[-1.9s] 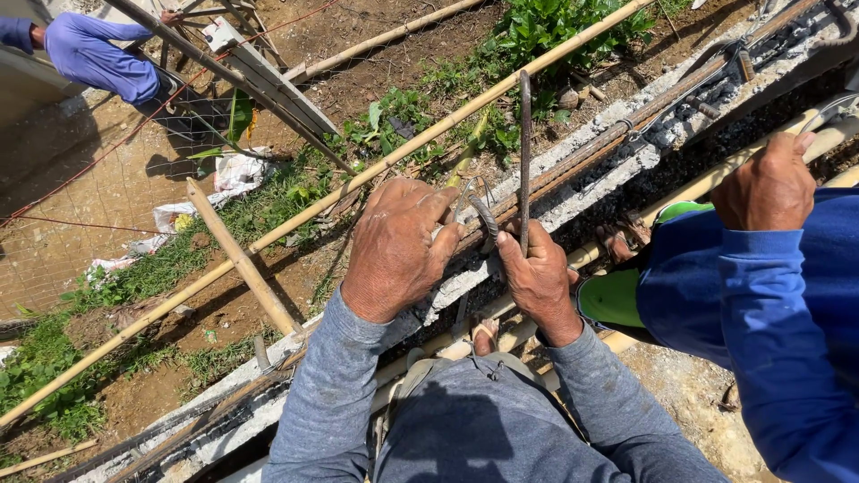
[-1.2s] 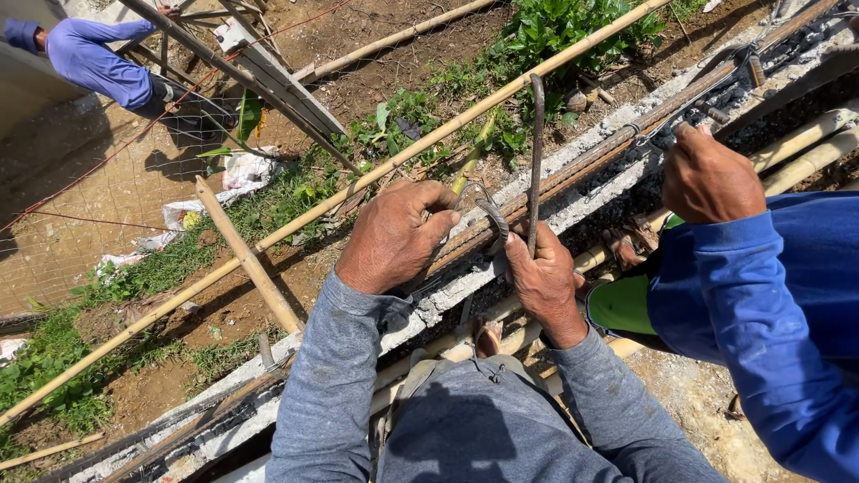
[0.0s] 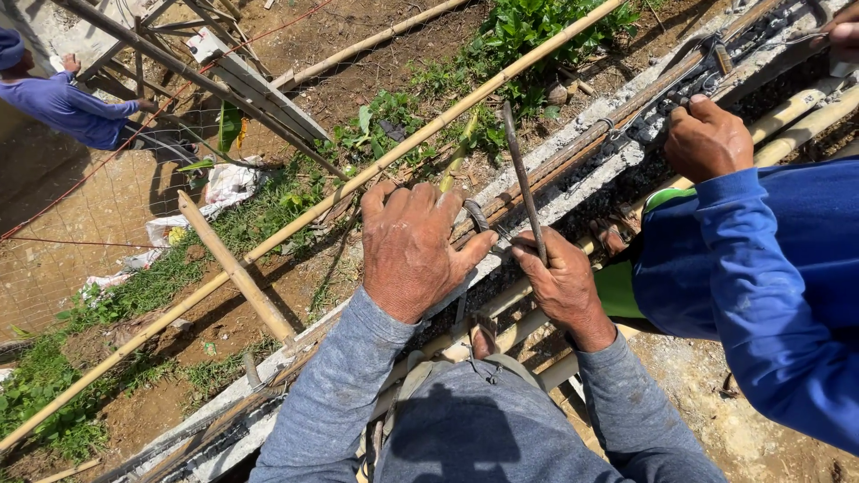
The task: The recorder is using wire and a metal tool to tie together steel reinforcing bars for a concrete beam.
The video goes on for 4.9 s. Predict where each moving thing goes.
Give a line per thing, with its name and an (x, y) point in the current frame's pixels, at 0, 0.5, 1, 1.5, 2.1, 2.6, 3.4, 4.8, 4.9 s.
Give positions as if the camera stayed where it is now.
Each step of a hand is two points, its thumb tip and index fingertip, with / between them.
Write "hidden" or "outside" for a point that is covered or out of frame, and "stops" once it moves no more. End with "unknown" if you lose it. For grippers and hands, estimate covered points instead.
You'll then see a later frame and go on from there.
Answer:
hooked steel tying tool: (530, 208) (512, 214) (506, 217) (485, 228) (506, 210) (486, 223) (500, 213) (494, 217) (491, 218)
thin tie wire: (494, 231) (492, 231) (489, 230) (482, 233) (476, 231) (477, 234) (484, 244) (472, 236) (473, 237)
left hand: (493, 244)/(457, 199) (496, 246)/(471, 197) (487, 249)/(456, 211) (490, 252)/(468, 216) (485, 258)/(469, 216) (484, 252)/(466, 220) (480, 245)/(464, 207) (469, 263)/(462, 278) (479, 260)/(470, 274)
right hand: (517, 250)/(518, 241) (515, 251)/(510, 231) (520, 250)/(514, 239) (508, 250)/(505, 239) (500, 245)/(503, 240) (504, 256)/(500, 247) (495, 265)/(481, 243) (507, 266)/(495, 237) (508, 265)/(495, 244)

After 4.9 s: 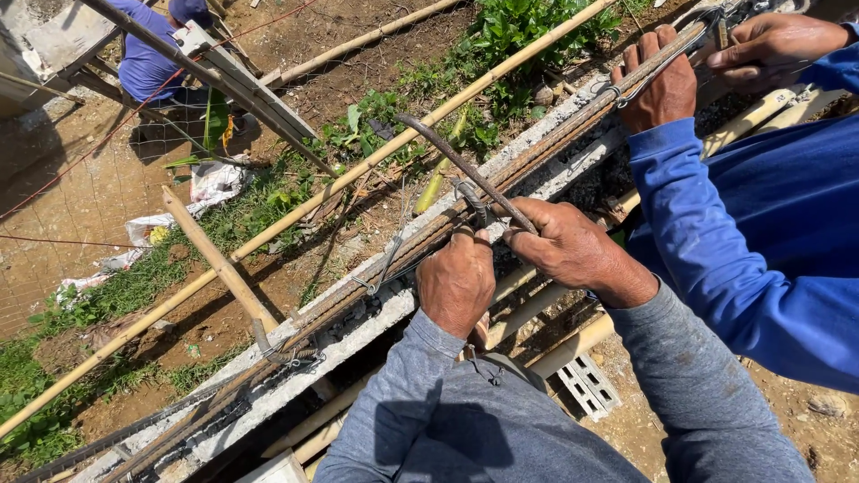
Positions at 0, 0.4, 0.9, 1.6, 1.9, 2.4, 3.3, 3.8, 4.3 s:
hooked steel tying tool: (494, 195) (497, 195) (495, 192) (500, 187) (517, 189) (594, 300) (617, 284) (631, 307) (650, 299)
left hand: (482, 237)/(473, 253) (495, 242)/(501, 251) (478, 222)/(492, 237) (495, 230)/(500, 236) (496, 226)/(499, 227) (495, 228)/(505, 233) (491, 231)/(504, 235) (497, 233)/(509, 235) (501, 236)/(511, 241)
right hand: (512, 239)/(498, 222) (514, 239)/(491, 215) (508, 243)/(485, 220) (506, 239)/(493, 203) (519, 241)/(512, 216) (608, 329)/(605, 286) (622, 312)/(616, 265) (642, 342)/(645, 320) (677, 335)/(669, 313)

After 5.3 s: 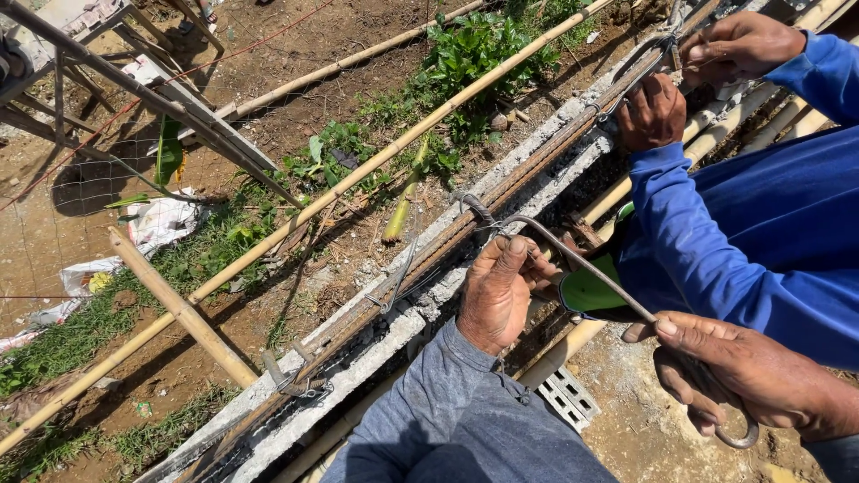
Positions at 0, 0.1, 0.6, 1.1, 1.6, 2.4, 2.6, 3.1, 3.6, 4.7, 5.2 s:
hooked steel tying tool: (638, 309) (636, 306) (647, 307) (654, 302) (635, 318) (631, 333) (629, 336) (620, 342) (634, 312) (591, 325) (561, 356)
left hand: (513, 246)/(524, 254) (513, 243)/(524, 246) (519, 231)/(537, 206) (515, 228)/(528, 211) (520, 229)/(534, 227) (513, 224)/(538, 232) (513, 227)/(540, 230) (521, 251)/(545, 221) (534, 233)/(534, 242) (506, 250)/(527, 244) (499, 254)/(535, 256)
right hand: (659, 315)/(641, 345) (664, 316)/(643, 345) (669, 339)/(662, 334) (698, 379)/(708, 302) (701, 417)/(686, 350) (696, 391)/(690, 348) (697, 389)/(688, 354) (659, 408)/(671, 409) (677, 352)/(670, 381) (611, 405)/(596, 367) (590, 439)/(563, 426)

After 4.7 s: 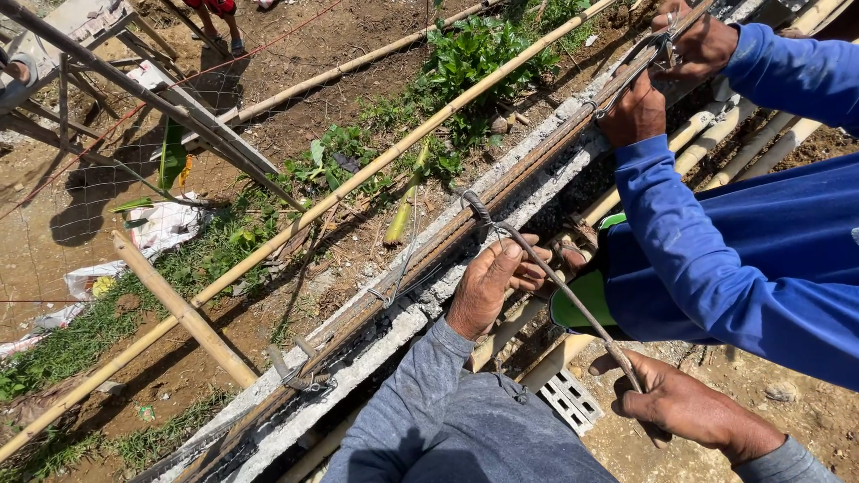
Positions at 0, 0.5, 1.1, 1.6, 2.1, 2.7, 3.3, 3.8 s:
hooked steel tying tool: (595, 325) (565, 355) (600, 320) (581, 311) (581, 303) (573, 292) (556, 276) (585, 194)
thin tie wire: (489, 228) (485, 232) (487, 235) (486, 236) (496, 237) (502, 237) (501, 209) (487, 220)
left hand: (511, 248)/(531, 243) (504, 252)/(539, 255) (496, 276)/(466, 240) (527, 254)/(493, 240) (509, 275)/(475, 260) (513, 249)/(483, 178) (508, 206)/(476, 186) (463, 324)/(458, 308)
right hand: (614, 404)/(600, 366) (594, 436)/(567, 424) (594, 397)/(590, 387) (577, 377)/(575, 371) (575, 370)/(574, 364) (571, 360)/(565, 348) (563, 345)/(554, 331) (542, 286)/(532, 264)

